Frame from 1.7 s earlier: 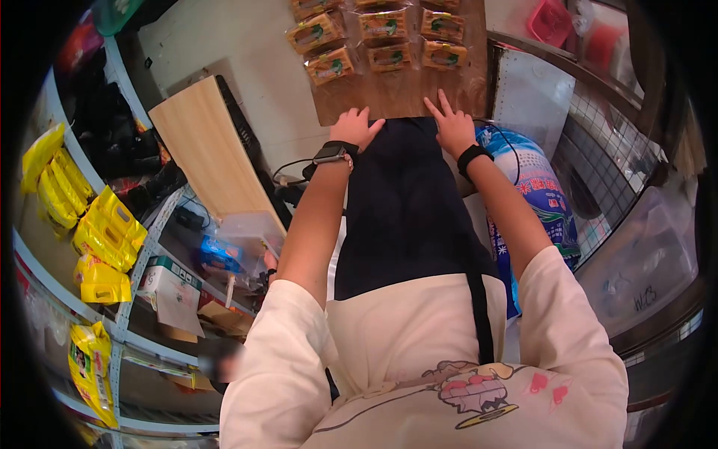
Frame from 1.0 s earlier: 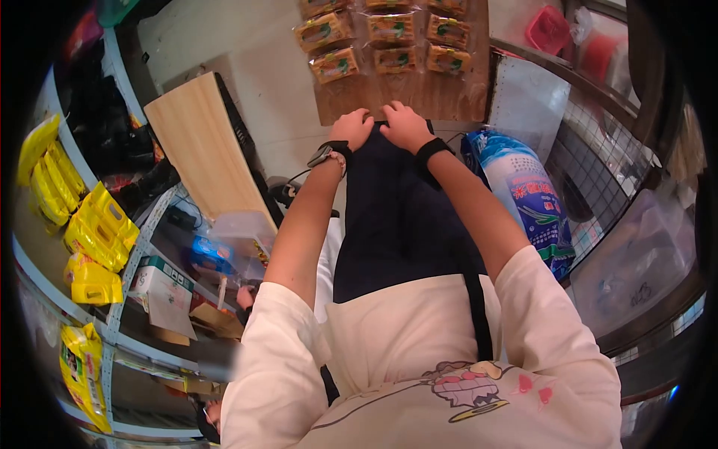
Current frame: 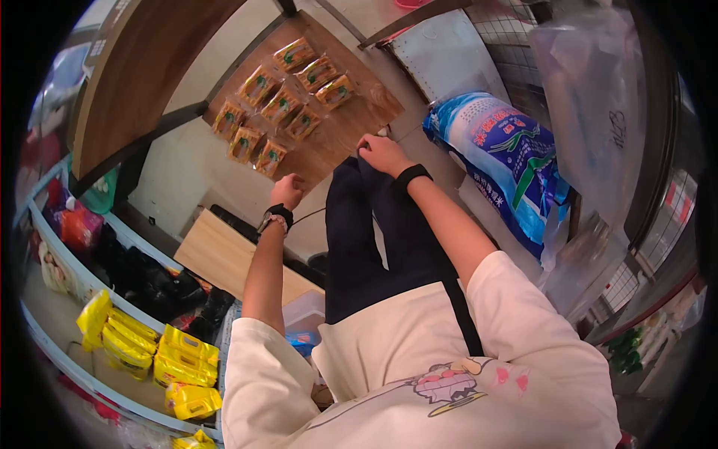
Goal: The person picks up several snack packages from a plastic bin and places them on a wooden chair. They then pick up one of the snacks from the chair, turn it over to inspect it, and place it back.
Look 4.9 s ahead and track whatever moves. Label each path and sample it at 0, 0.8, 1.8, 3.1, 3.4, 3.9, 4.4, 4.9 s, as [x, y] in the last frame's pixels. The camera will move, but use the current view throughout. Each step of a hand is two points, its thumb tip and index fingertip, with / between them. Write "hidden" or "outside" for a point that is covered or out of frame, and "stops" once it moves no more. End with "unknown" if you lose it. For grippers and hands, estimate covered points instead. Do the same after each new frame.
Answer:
clear-wrapped yellow snack pack: hidden hidden [595, 309] [575, 269] [585, 285] [602, 314] [581, 335] [468, 285]
left hand: [301, 190]/[300, 181] [376, 193]/[376, 187] [457, 277]/[455, 269] [572, 290]/[574, 284] [582, 297]/[583, 294] [593, 316]/[600, 315] [570, 344]/[575, 327] [446, 300]/[440, 283]
right hand: [363, 152]/[362, 148] [438, 183]/[436, 179] [572, 328]/[574, 319] [558, 266]/[566, 253] [564, 264]/[571, 250] [594, 297]/[598, 291] [586, 331]/[592, 321] [488, 273]/[488, 260]

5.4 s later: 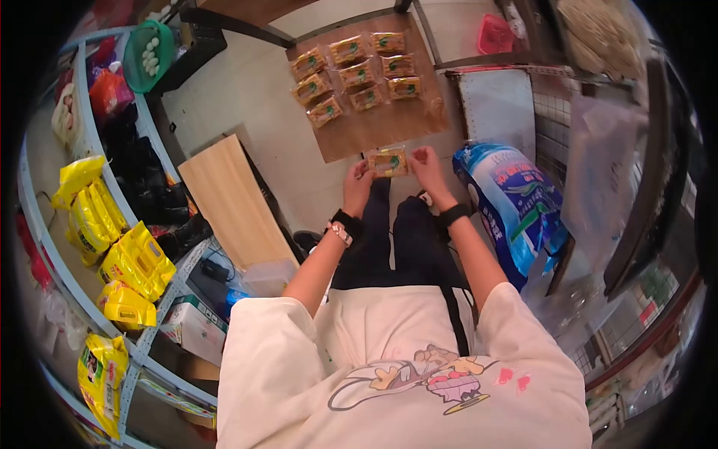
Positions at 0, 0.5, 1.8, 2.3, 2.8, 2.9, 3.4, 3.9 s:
clear-wrapped yellow snack pack: [388, 164] [362, 101] stops
left hand: [371, 169]/[370, 161] [343, 101]/[347, 101] [375, 136]/[372, 129] [420, 244]/[420, 233] [536, 297]/[538, 290] [552, 338]/[554, 329] [560, 362]/[562, 358] [563, 350]/[567, 343]
right hand: [409, 157]/[414, 152] [384, 98]/[387, 96] [439, 173]/[440, 172] [498, 286]/[498, 276] [547, 377]/[551, 371] [551, 378]/[555, 371] [564, 350]/[565, 340] [564, 338]/[566, 332]

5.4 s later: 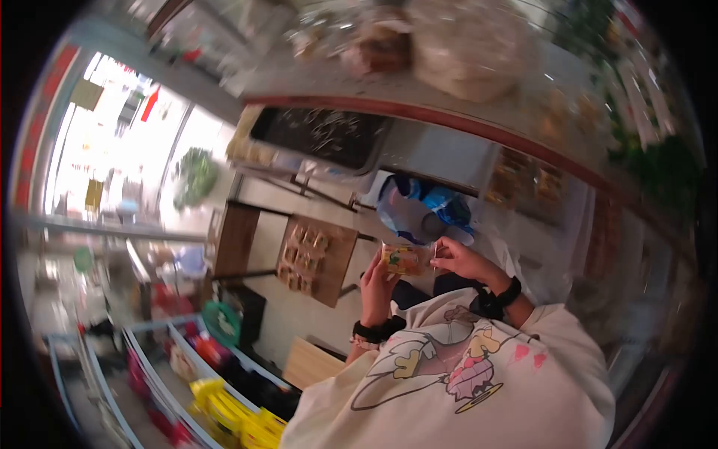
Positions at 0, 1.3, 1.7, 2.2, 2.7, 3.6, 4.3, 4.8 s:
clear-wrapped yellow snack pack: [402, 260] [290, 281] [299, 284] [311, 250] [300, 233] stops
left hand: [382, 263]/[386, 250] [269, 298]/[273, 291] [279, 301]/[284, 296] [299, 260]/[302, 259] [287, 241]/[289, 241] [325, 273]/[328, 272] [322, 291]/[325, 291] [303, 303]/[307, 301]
right hand: [433, 261]/[434, 255] [282, 270]/[281, 265] [292, 270]/[290, 268] [305, 235]/[304, 234] [303, 221]/[302, 220] [322, 243]/[323, 243] [325, 252]/[328, 251] [310, 257]/[315, 254]

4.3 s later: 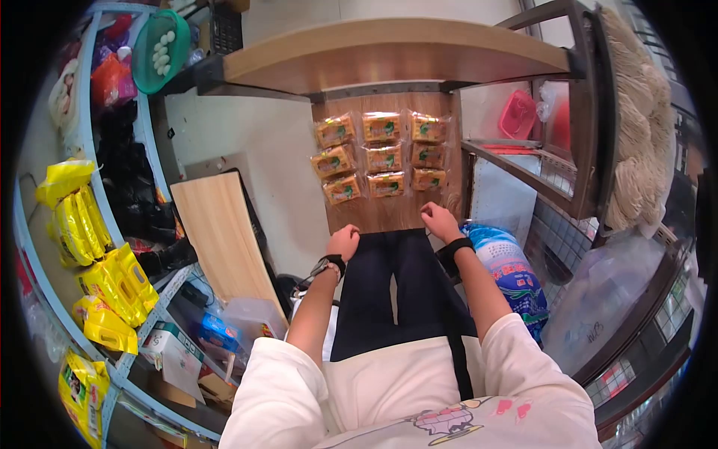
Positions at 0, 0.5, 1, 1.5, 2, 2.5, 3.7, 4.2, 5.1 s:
clear-wrapped yellow snack pack: hidden hidden hidden hidden [518, 379] [518, 379] [527, 382] [514, 409] [482, 403]
left hand: [356, 233]/[356, 231] [335, 259]/[337, 254] [313, 281]/[312, 275] [350, 279]/[349, 276] [496, 410]/[498, 403] [496, 432]/[503, 430] [542, 379]/[539, 374] [502, 431]/[512, 425] [477, 439]/[477, 439]
right hand: [424, 213]/[424, 210] [436, 259]/[439, 252] [473, 317]/[477, 312] [471, 347]/[473, 339] [498, 446]/[504, 438] [494, 434]/[498, 431] [500, 430]/[500, 423] [500, 436]/[503, 427] [500, 417]/[495, 411]

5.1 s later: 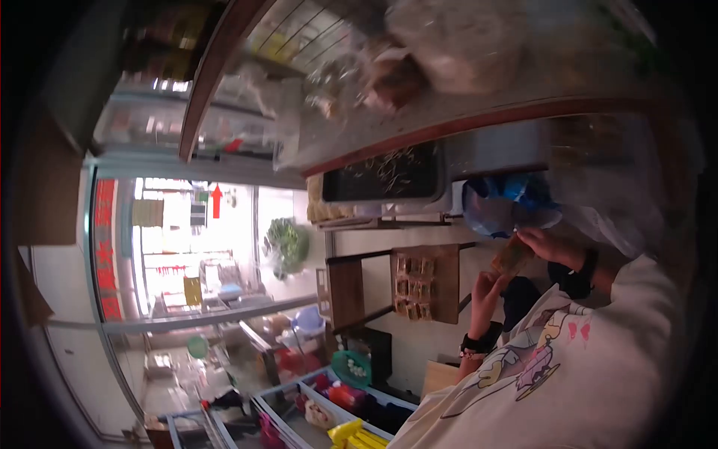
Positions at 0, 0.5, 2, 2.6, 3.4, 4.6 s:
clear-wrapped yellow snack pack: [510, 256] [431, 294] [416, 267] stops
left hand: [504, 279]/[497, 282] [417, 311]/[416, 313] [410, 280]/[409, 280] [445, 292]/[448, 290] [421, 323]/[425, 323] [501, 267]/[505, 264]
right hand: [521, 232]/[517, 239] [416, 278]/[421, 283] [409, 259]/[412, 257] [438, 259]/[443, 256] [412, 288]/[415, 283] [545, 235]/[543, 229]

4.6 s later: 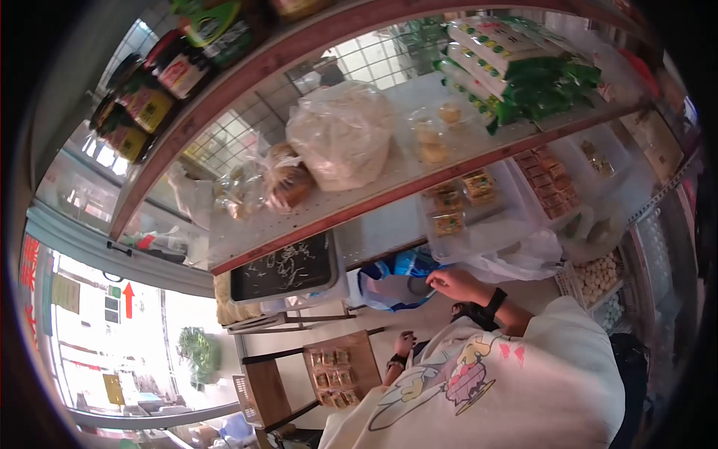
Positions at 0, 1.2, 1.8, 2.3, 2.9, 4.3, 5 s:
clear-wrapped yellow snack pack: [448, 224] [442, 224] [444, 270] [407, 333] [347, 380] [348, 388] [340, 357]
left hand: [410, 334]/[413, 331] [423, 303]/[425, 298] [424, 294]/[435, 282] [398, 345]/[403, 338] [341, 392]/[347, 385] [351, 393]/[354, 391] [344, 363]/[348, 363]
right hand: [435, 287]/[432, 284] [449, 217]/[450, 221] [461, 264]/[450, 256] [412, 328]/[406, 324] [340, 381]/[339, 375] [347, 383]/[353, 374] [343, 346]/[344, 346]

